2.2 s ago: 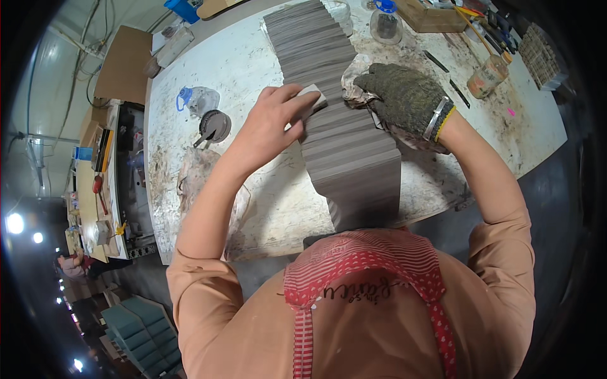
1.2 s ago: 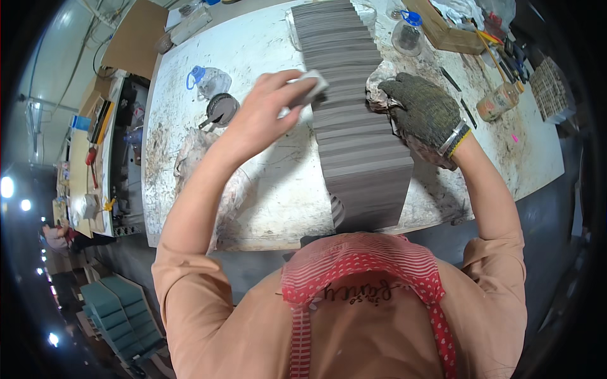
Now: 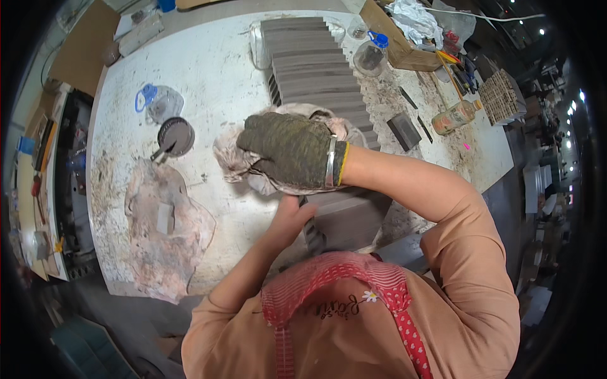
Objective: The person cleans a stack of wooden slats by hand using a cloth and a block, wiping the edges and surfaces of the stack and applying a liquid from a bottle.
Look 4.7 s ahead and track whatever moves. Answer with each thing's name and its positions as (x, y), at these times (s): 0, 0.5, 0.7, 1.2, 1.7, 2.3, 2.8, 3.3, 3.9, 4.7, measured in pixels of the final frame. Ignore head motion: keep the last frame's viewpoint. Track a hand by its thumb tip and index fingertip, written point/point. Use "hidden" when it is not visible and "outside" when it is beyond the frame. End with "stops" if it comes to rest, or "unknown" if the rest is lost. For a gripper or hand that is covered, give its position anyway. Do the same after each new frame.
crumpled stained cloth: (249, 156) (299, 69) (206, 110) (276, 58) (380, 66) (285, 44) (274, 44) (294, 46) (282, 22) (293, 10)
stack of grey wooden slats: (324, 118) (329, 147) (303, 140) (319, 134) (321, 117) (331, 129) (326, 129) (329, 125) (335, 121) (329, 121)
left hand: (318, 205)/(311, 169) (278, 94)/(298, 86) (231, 120)/(240, 107) (262, 82)/(288, 75) (263, 60)/(275, 58) (268, 59)/(290, 58) (273, 62)/(292, 64) (271, 64)/(280, 63) (276, 59)/(283, 58) (274, 61)/(284, 65)
right hand: (258, 158)/(247, 136) (294, 99)/(292, 79) (207, 103)/(196, 80) (256, 66)/(264, 56) (369, 46)/(371, 36) (279, 24)/(277, 6) (271, 18)/(272, 11) (274, 25)/(278, 21) (294, 23)/(286, 12) outside

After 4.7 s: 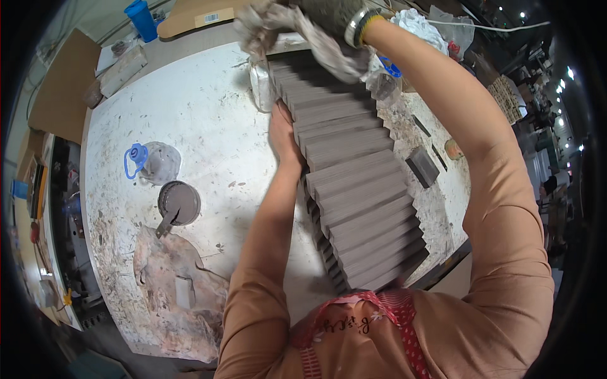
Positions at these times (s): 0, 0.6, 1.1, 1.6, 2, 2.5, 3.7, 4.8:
crumpled stained cloth: (299, 36) (372, 75) (384, 90) (444, 144) (443, 163) stops
stack of grey wooden slats: (349, 166) (346, 167) (339, 185) (332, 178) (312, 179) (324, 208) (343, 214) (370, 215)
white plastic-wrapped block: (260, 85) (260, 85) (260, 85) (260, 85) (260, 85) (260, 85) (260, 85) (319, 73)
left hand: (284, 102)/(295, 103) (279, 106)/(292, 106) (281, 101)/(291, 99) (275, 99)/(288, 94) (267, 84)/(279, 84) (281, 137)/(282, 131) (279, 120)/(295, 121) (303, 47)/(287, 34)
right hand: (306, 1)/outside (352, 55)/(350, 44) (370, 72)/(369, 66) (455, 129)/(453, 110) (357, 89)/(340, 101) (347, 125)/(339, 102) (382, 194)/(396, 170) (379, 125)/(370, 104)

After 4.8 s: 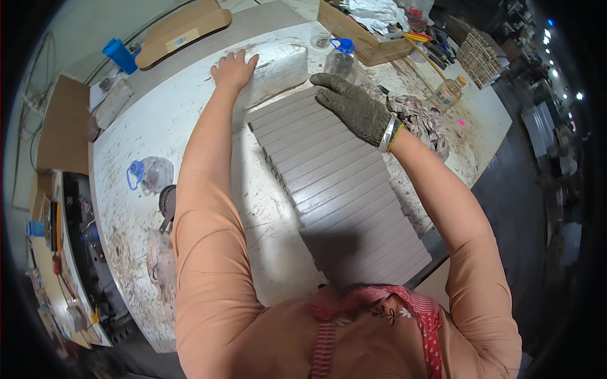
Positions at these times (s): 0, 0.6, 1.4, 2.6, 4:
crumpled stained cloth: (420, 123) (420, 123) (417, 123) (482, 168) (475, 147)
stack of grey wooden slats: (337, 185) (333, 183) (319, 205) stops
white plastic-wrapped block: (272, 69) (269, 83) (340, 98) (340, 98) hidden
left hand: (255, 51)/(240, 43) (266, 65)/(250, 59) (210, 76)/(210, 69) (267, 79)/(275, 60) (549, 129)/(542, 132)
right hand: (320, 100)/(311, 85) (315, 97)/(313, 80) (412, 120)/(431, 110) (544, 173)/(539, 159) (492, 169)/(489, 144)

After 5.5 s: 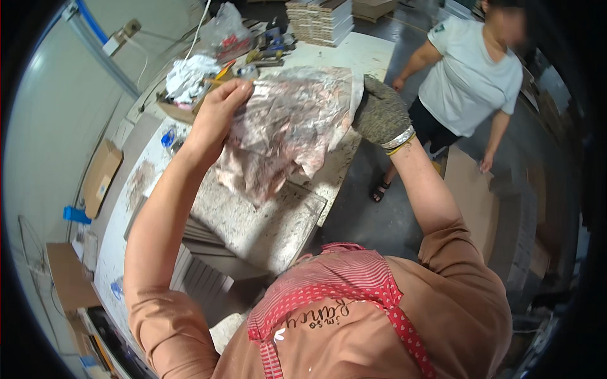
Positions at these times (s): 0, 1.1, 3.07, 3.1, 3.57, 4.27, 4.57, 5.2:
crumpled stained cloth: (289, 128) (263, 162) (343, 138) (341, 137) (331, 151) (322, 160) (312, 148) (299, 156)
plastic bottle with orange cap: (252, 102) (252, 102) (312, 139) (310, 140) (292, 160) (254, 155) (246, 148) (220, 165)
left hand: (246, 85)/(254, 90) (261, 98)/(259, 104) (310, 154)/(315, 122) (309, 153)/(314, 121) (299, 172)/(308, 145) (271, 162)/(275, 152) (274, 149)/(273, 142) (242, 167)/(243, 158)
right hand: (366, 77)/(349, 71) (270, 151)/(255, 148) (354, 126)/(335, 128) (354, 125)/(334, 128) (338, 135)/(325, 142) (334, 131)/(313, 137) (316, 122)/(295, 135) (297, 127)/(281, 152)

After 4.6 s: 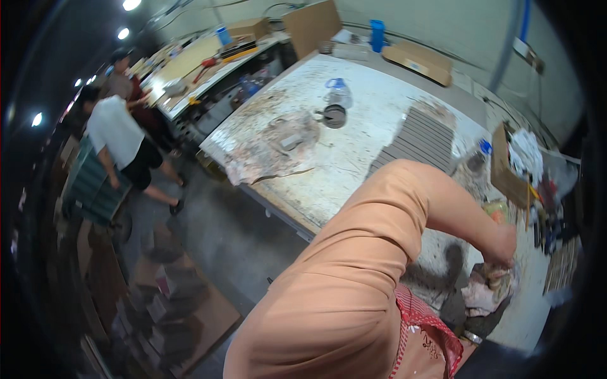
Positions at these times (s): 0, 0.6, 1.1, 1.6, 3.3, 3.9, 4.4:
crumpled stained cloth: (486, 292) (482, 282) (486, 293) (483, 299) (376, 192) (382, 197) (419, 169)
stack of grey wooden slats: (414, 156) (414, 156) (414, 156) (414, 156) (416, 170) (412, 167) (395, 177)
plastic bottle with orange cap: (498, 237) (492, 217) (491, 228) (498, 246) (516, 245) stops
left hand: (494, 261)/(498, 258) (487, 236)/(493, 236) (486, 239)/(506, 246) (494, 256)/(511, 256) (376, 232)/(383, 180) (383, 228)/(383, 173) (367, 229)/(378, 168)
right hand: (505, 293)/(497, 275) (505, 278)/(486, 265) (503, 301)/(500, 282) (499, 312)/(499, 294) (402, 230)/(407, 201) (383, 231)/(386, 202) (419, 203)/(426, 176)

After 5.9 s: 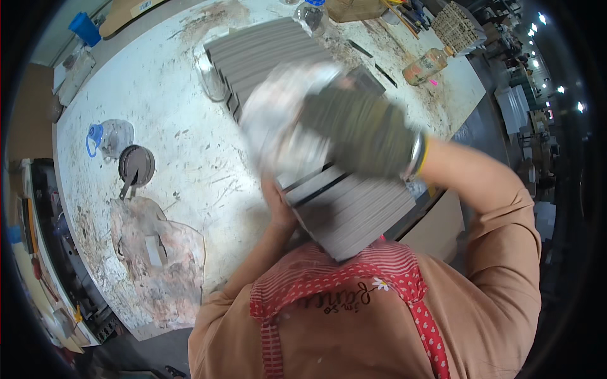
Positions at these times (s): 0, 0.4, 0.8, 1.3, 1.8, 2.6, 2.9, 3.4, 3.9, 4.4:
crumpled stained cloth: (285, 118) (308, 80) (359, 45) (237, 98) (229, 124) (201, 60) (277, 26) (264, 28) (211, 38) (224, 18)
stack of grey wooden slats: (318, 161) (311, 143) (305, 129) (307, 138) (308, 121) (302, 119) stops
left hand: (293, 169)/(295, 153) (267, 167)/(284, 149) (195, 62)/(196, 55) (204, 46)/(242, 42) (217, 52)/(240, 47) (205, 49)/(225, 36) (199, 47)/(228, 39) (203, 47)/(231, 40) (204, 48)/(226, 39) (196, 50)/(221, 40)
right hand: (319, 128)/(297, 112) (334, 95)/(318, 70) (358, 66)/(342, 40) (288, 114)/(254, 86) (276, 108)/(247, 99) (246, 79)/(230, 63) (288, 47)/(277, 37) (271, 32)/(275, 28) (219, 43)/(220, 34) (237, 26)/(236, 22)

